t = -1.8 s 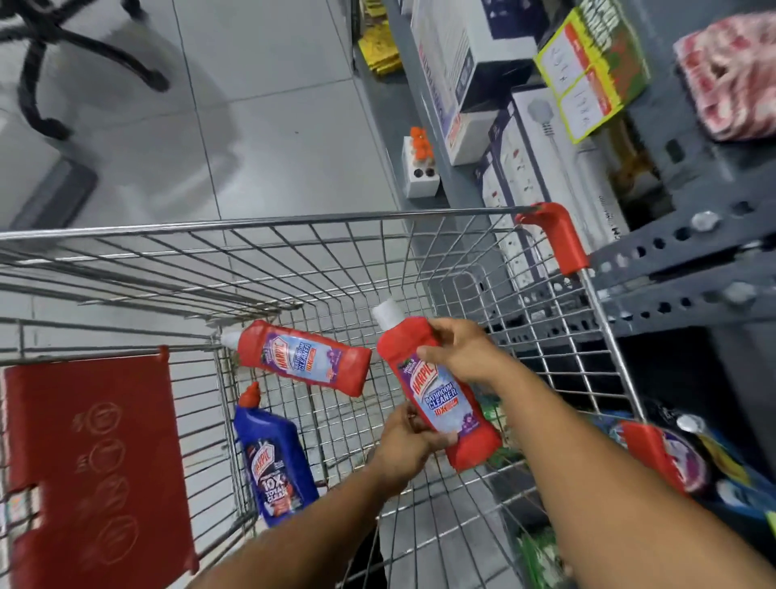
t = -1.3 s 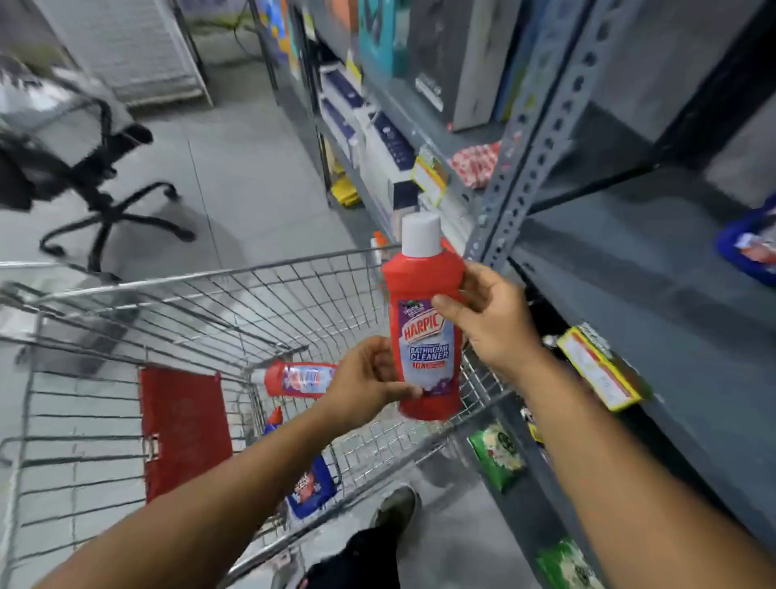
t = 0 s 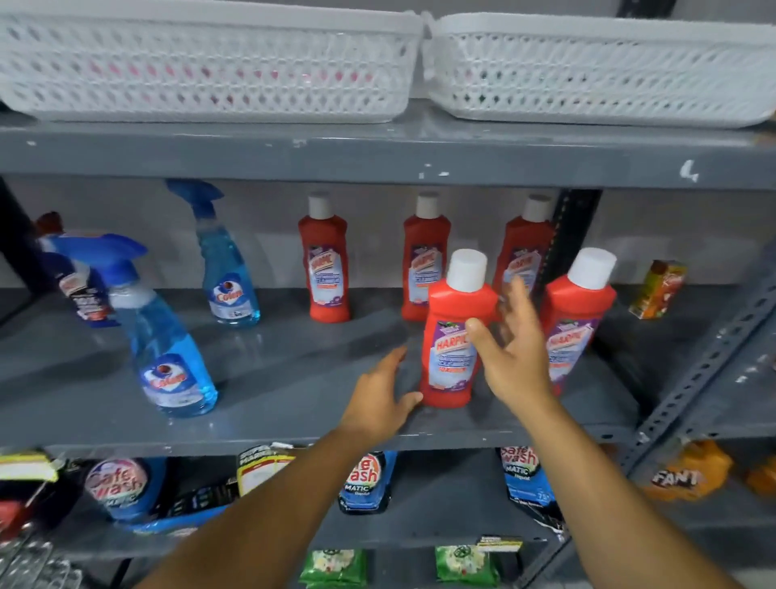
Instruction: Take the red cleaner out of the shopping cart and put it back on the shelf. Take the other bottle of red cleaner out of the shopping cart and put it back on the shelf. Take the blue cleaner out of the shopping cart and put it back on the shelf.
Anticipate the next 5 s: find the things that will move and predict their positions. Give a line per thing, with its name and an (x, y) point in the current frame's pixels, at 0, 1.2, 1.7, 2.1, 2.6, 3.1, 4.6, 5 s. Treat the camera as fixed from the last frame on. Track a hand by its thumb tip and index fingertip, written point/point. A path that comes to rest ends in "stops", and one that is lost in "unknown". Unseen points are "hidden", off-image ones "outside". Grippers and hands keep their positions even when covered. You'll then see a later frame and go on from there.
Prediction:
red Harpic bottle with white cap: (455, 334) hidden hidden hidden hidden (418, 351) stops
red Harpic bottle with white cap: hidden outside outside outside outside (159, 377) hidden hidden
left hand: (422, 393)/(404, 348) outside outside outside outside (117, 441)/(113, 398) outside outside
right hand: (470, 321)/(506, 277) outside outside outside outside (163, 396)/(164, 353) outside outside

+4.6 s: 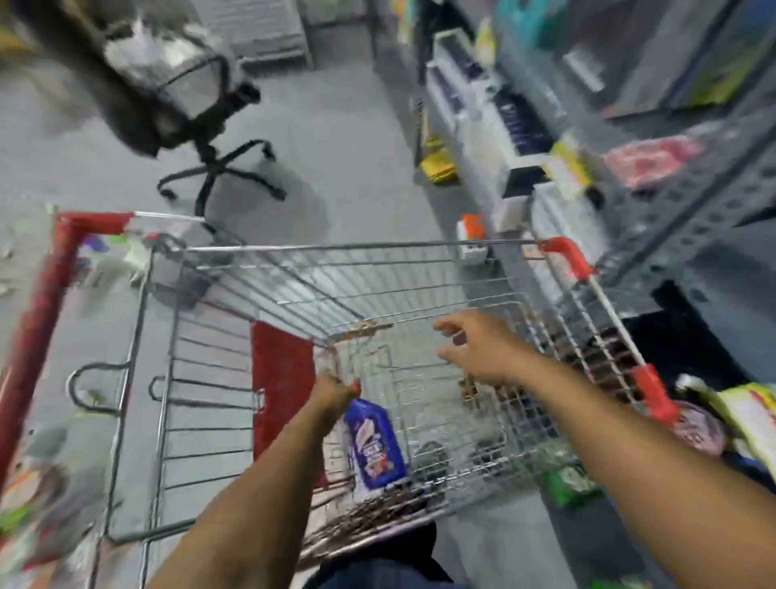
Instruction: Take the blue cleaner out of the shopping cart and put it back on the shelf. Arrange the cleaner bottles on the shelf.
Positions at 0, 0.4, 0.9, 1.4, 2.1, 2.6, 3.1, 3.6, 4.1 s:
blue Harpic bottle with orange cap: (373, 440) (373, 440) (382, 440) (482, 336) outside outside outside outside outside
left hand: (354, 397)/(356, 399) (373, 467)/(371, 474) (378, 468)/(381, 456) (468, 391)/(481, 374) outside outside outside outside outside
right hand: (437, 351)/(434, 329) (374, 402)/(375, 389) (371, 408)/(377, 403) (515, 346)/(522, 309) outside outside outside outside unknown

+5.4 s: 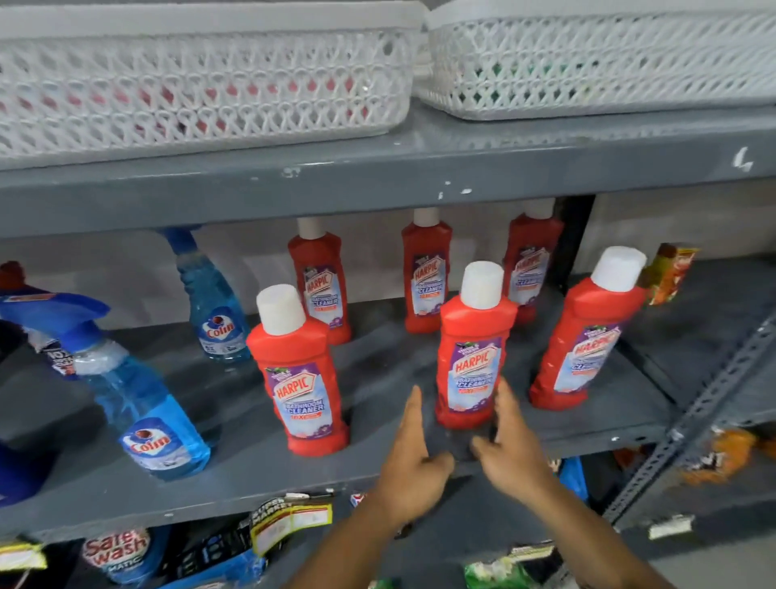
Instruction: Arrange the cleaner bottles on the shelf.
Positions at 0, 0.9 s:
red Harpic bottle with white cap: (473, 352) (440, 353)
left hand: (445, 465)/(427, 384) (574, 443)/(561, 381)
right hand: (474, 441)/(480, 371) (579, 426)/(577, 368)

